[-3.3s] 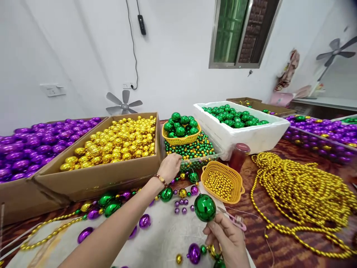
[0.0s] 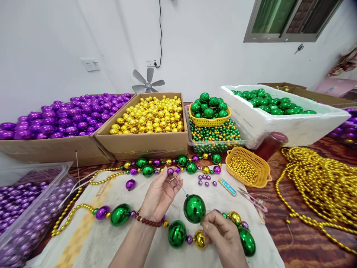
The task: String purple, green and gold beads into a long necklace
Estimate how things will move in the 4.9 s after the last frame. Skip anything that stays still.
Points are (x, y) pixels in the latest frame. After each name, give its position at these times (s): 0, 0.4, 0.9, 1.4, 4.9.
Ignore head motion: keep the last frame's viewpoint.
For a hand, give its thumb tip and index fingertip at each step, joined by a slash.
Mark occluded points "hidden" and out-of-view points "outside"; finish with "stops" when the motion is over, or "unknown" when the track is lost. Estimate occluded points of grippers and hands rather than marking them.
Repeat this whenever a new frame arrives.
large green bead: (194, 208) (194, 208) (189, 200) (207, 192) (200, 216)
small lilac bead: (170, 172) (171, 171) (182, 184) hidden (191, 207)
long beading needle with thread: (185, 191) (184, 191) (194, 210) (219, 173) hidden
left hand: (168, 168)/(172, 168) (168, 168)/(173, 169) (181, 179)/(187, 179) (218, 174)/(219, 181) (142, 139)/(144, 136)
right hand: (204, 219)/(205, 232) (205, 219)/(206, 231) (195, 212)/(195, 221) (224, 165)/(220, 166) (333, 77)/(285, 96)

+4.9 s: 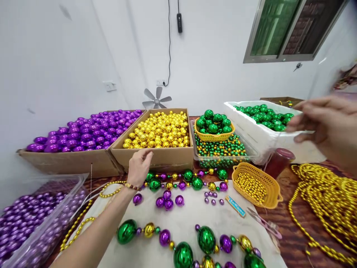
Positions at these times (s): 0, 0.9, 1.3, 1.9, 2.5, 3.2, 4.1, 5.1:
medium gold bead: hidden (171, 142) (193, 186) (196, 188) (193, 190) (191, 189) (198, 191) hidden
long beading needle with thread: hidden (221, 194) (221, 211) (221, 216) (210, 217) (205, 217) (209, 214) hidden
left hand: (153, 154)/(155, 151) (173, 145)/(172, 139) (190, 184)/(192, 181) (197, 190)/(198, 182) (190, 184)/(194, 185) (186, 184)/(190, 187) (193, 186)/(197, 184) unknown
right hand: (318, 109)/(283, 120) (230, 214)/(225, 212) (229, 225)/(224, 227) (230, 231)/(226, 235) (226, 243)/(221, 246) (222, 246)/(217, 250) (220, 232)/(216, 238) unknown

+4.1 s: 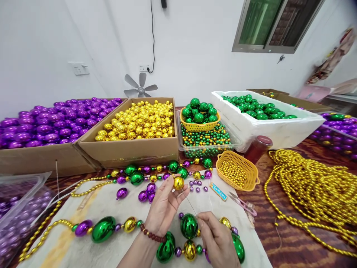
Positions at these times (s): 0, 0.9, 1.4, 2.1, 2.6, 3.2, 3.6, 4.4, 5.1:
medium gold bead: (178, 183) hidden hidden (199, 211) (197, 207) (200, 203) (197, 205) (197, 210) (196, 210)
small green bead: hidden hidden (185, 177) (172, 179) (179, 185) (193, 192) (189, 195) (187, 199) (187, 199)
medium purple bead: (122, 194) (122, 194) (122, 194) (122, 194) (122, 194) (122, 194) (134, 188) (161, 178) (163, 177)
long beading needle with thread: (191, 205) hidden hidden (187, 197) (189, 198) (190, 187) (184, 190) (179, 192) (180, 192)

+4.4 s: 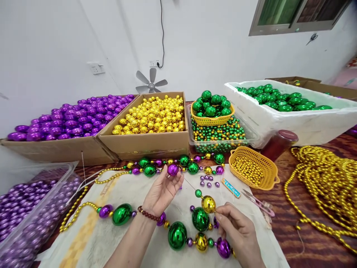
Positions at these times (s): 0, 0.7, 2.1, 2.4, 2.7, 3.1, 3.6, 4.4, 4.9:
medium gold bead: (209, 204) (208, 203) (208, 197) (215, 193) (225, 192) hidden hidden (225, 196) (222, 195)
small green bead: (199, 193) (198, 192) (201, 187) (212, 185) (220, 182) hidden hidden (216, 184) (214, 184)
medium purple bead: (173, 170) (175, 170) (194, 179) (212, 175) (218, 172) hidden hidden (210, 175) (208, 175)
long beading needle with thread: (190, 185) (191, 185) (188, 169) (206, 166) (209, 162) hidden hidden (201, 165) (200, 166)
left hand: (168, 168)/(173, 168) (171, 168)/(175, 165) (190, 176)/(194, 166) (206, 172)/(212, 163) (209, 143)/(211, 143) unknown
right hand: (217, 213)/(215, 219) (216, 211)/(214, 217) (215, 204)/(214, 208) (219, 200)/(218, 205) (229, 197)/(226, 201) unknown

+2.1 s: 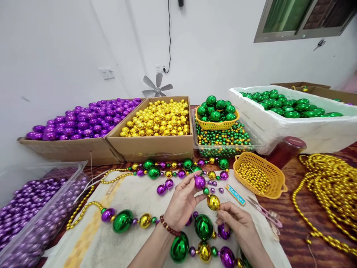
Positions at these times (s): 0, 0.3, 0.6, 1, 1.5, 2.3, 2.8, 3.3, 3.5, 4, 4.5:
medium gold bead: (213, 202) (220, 199) (230, 198) hidden hidden (230, 202) (227, 201) (218, 188) (215, 189) hidden hidden
small green bead: (206, 191) (217, 190) (225, 188) hidden hidden (221, 189) (219, 189) (215, 176) hidden hidden hidden
medium purple bead: (200, 182) (216, 179) (221, 177) hidden hidden (215, 179) (212, 179) (214, 168) (222, 171) hidden hidden
long beading needle with thread: (193, 172) (211, 170) (215, 167) hidden hidden (206, 169) (205, 169) (220, 194) (228, 187) (245, 172) (247, 174)
left hand: (195, 179)/(199, 170) (212, 176)/(218, 168) (215, 147)/(216, 147) unknown
right hand: (219, 210)/(218, 213) (224, 206)/(223, 210) (235, 203)/(231, 207) unknown

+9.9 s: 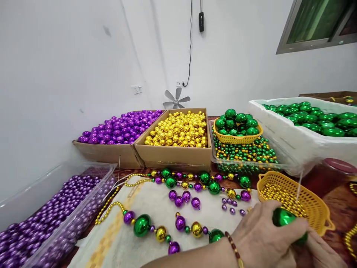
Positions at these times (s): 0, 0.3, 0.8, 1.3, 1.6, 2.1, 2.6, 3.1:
large green bead: (289, 226) (261, 236) (230, 202) (222, 191) (220, 185) (223, 188) (229, 201) (274, 223)
long beading needle with thread: hidden hidden (257, 213) (248, 233) (240, 233) (239, 230) (241, 233) (264, 201)
left hand: (306, 257)/(315, 224) (268, 245)/(261, 216) (231, 205)/(229, 189) (219, 183)/(224, 183) (215, 179)/(221, 176) (216, 182)/(221, 175) (219, 194)/(225, 185) (225, 191)/(227, 185)

